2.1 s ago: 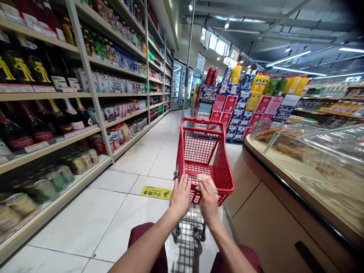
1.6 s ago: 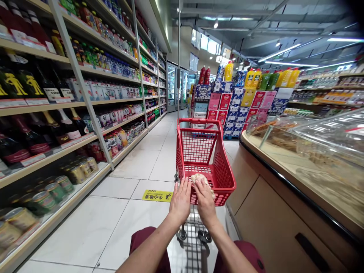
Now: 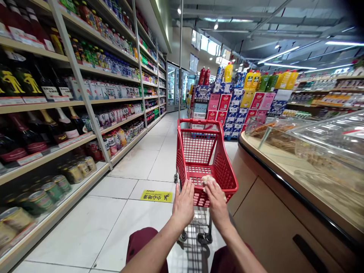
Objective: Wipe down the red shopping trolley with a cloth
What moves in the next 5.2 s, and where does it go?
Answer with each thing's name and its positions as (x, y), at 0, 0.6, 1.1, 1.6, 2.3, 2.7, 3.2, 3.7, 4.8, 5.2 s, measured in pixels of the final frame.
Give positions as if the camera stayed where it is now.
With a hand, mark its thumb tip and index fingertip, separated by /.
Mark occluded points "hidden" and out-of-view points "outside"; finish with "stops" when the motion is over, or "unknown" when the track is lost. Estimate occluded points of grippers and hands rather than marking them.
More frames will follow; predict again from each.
red shopping trolley: (205, 164) (207, 167) (207, 167) (207, 167) (204, 170) (200, 171) (199, 170) (200, 168) (200, 177) (198, 177)
crumpled off-white cloth: (208, 182) (230, 186) (209, 188) (224, 187) (250, 194) (244, 196) (243, 195) (233, 205) (196, 184) (171, 189)
left hand: (192, 203)/(194, 184) (194, 211)/(197, 189) (193, 199)/(195, 183) (204, 194)/(201, 192) (206, 186)/(208, 173) (200, 188)/(204, 173) (196, 186)/(198, 169) (197, 184)/(199, 167) (168, 172)/(174, 157) (156, 167)/(166, 156)
right hand: (216, 197)/(209, 186) (229, 200)/(224, 185) (214, 204)/(208, 191) (231, 202)/(226, 189) (252, 209)/(250, 193) (244, 214)/(238, 201) (241, 212)/(239, 197) (234, 222)/(225, 212) (199, 200)/(190, 193) (172, 192)/(164, 187)

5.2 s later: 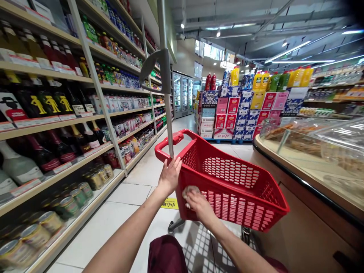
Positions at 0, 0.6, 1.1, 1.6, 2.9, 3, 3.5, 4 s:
red shopping trolley: (217, 182) (216, 181) (218, 179) (217, 175) stops
crumpled off-white cloth: (191, 193) (211, 174) (226, 206) (256, 199) (231, 180) (231, 182) (255, 187) (269, 190)
left hand: (175, 172)/(182, 161) (183, 176)/(190, 165) (200, 187)/(206, 173) (211, 192)/(217, 176) (207, 186)/(210, 170) (206, 186)/(209, 171) (200, 185)/(203, 168) (200, 186)/(202, 169)
right hand: (192, 197)/(184, 192) (213, 195)/(205, 188) (235, 213)/(225, 204) (263, 215)/(256, 204) (242, 190)/(231, 176) (243, 191)/(232, 179) (263, 197)/(251, 185) (268, 198)/(260, 184)

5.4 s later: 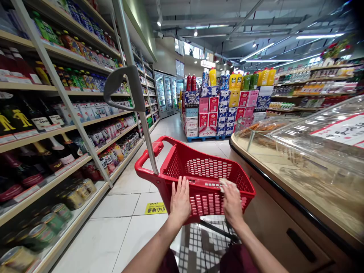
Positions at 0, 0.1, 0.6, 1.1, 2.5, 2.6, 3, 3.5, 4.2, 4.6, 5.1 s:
crumpled off-white cloth: (224, 185) (203, 184) (188, 184) (185, 181) (170, 172) (182, 178) (184, 180) (170, 168) (196, 182) (207, 184) (218, 186)
left hand: (187, 198)/(187, 181) (190, 198)/(190, 180) (184, 180)/(185, 178) (180, 175)/(183, 173) (176, 173)/(177, 169) (183, 178)/(184, 174) (182, 178)/(182, 173) (172, 167)/(174, 164) (190, 182)/(193, 177) (201, 184)/(204, 175) (180, 177)/(181, 177)
right hand: (227, 196)/(221, 184) (208, 194)/(204, 182) (215, 195)/(213, 186) (217, 198)/(213, 189) (231, 198)/(226, 190) (230, 197)/(226, 190) (229, 197)/(226, 190) (230, 198)/(226, 190) (230, 198)/(226, 190) (215, 191)/(213, 179) (221, 192)/(215, 184)

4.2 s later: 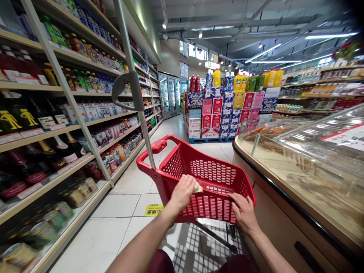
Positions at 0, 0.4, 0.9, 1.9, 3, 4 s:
crumpled off-white cloth: (196, 187) (208, 189) (220, 191) (240, 191) (227, 188) (226, 187)
left hand: (190, 186)/(193, 181) (202, 188)/(205, 179) (181, 180)/(181, 180) (185, 188)/(188, 182) (186, 194)/(189, 182) (189, 196)/(189, 182)
right hand: (233, 204)/(228, 195) (217, 197)/(215, 184) (223, 198)/(217, 189) (238, 196)/(233, 184) (232, 198)/(224, 186) (234, 198)/(228, 186)

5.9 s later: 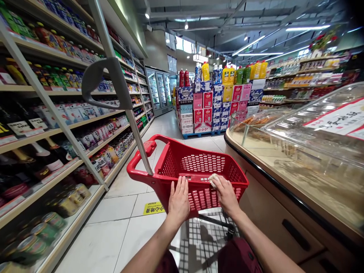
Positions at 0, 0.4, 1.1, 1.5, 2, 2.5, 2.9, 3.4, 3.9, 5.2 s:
crumpled off-white cloth: (213, 180) (206, 179) (204, 178) (208, 180) (199, 181) (216, 180) (228, 179) (211, 182) (224, 180) (162, 162)
left hand: (188, 197)/(187, 180) (186, 197)/(187, 180) (180, 198)/(179, 180) (150, 185)/(148, 170) (148, 188)/(149, 170) (156, 186)/(153, 170) (173, 191)/(174, 175) (179, 195)/(180, 178) (178, 196)/(181, 178) (144, 191)/(147, 172)
right hand: (225, 189)/(217, 179) (217, 188)/(209, 178) (207, 184)/(203, 174) (207, 185)/(203, 176) (200, 186)/(193, 175) (221, 187)/(214, 176) (233, 187)/(225, 176) (226, 188)/(215, 177) (231, 187)/(223, 176) (171, 163)/(158, 156)

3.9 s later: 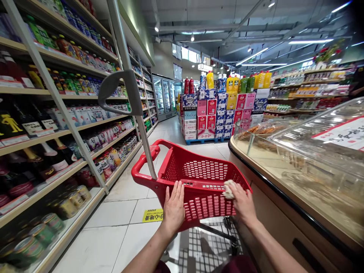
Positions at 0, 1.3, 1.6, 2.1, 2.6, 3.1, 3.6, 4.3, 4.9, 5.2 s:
crumpled off-white cloth: (229, 190) (168, 167) (156, 160) (158, 179) (164, 188) (181, 174) (189, 184) (224, 186) (220, 186) (221, 187)
left hand: (181, 204)/(184, 185) (147, 196)/(150, 177) (148, 197)/(152, 179) (147, 199)/(153, 181) (147, 197)/(153, 179) (170, 193)/(172, 178) (177, 196)/(180, 180) (186, 202)/(188, 183) (187, 203)/(190, 184) (189, 203)/(189, 184)
right hand: (237, 198)/(227, 186) (176, 169)/(163, 162) (152, 169)/(137, 167) (157, 180)/(145, 177) (171, 193)/(161, 183) (186, 182)/(180, 169) (200, 191)/(190, 179) (222, 187)/(222, 182) (225, 189)/(220, 181) (227, 189)/(223, 181)

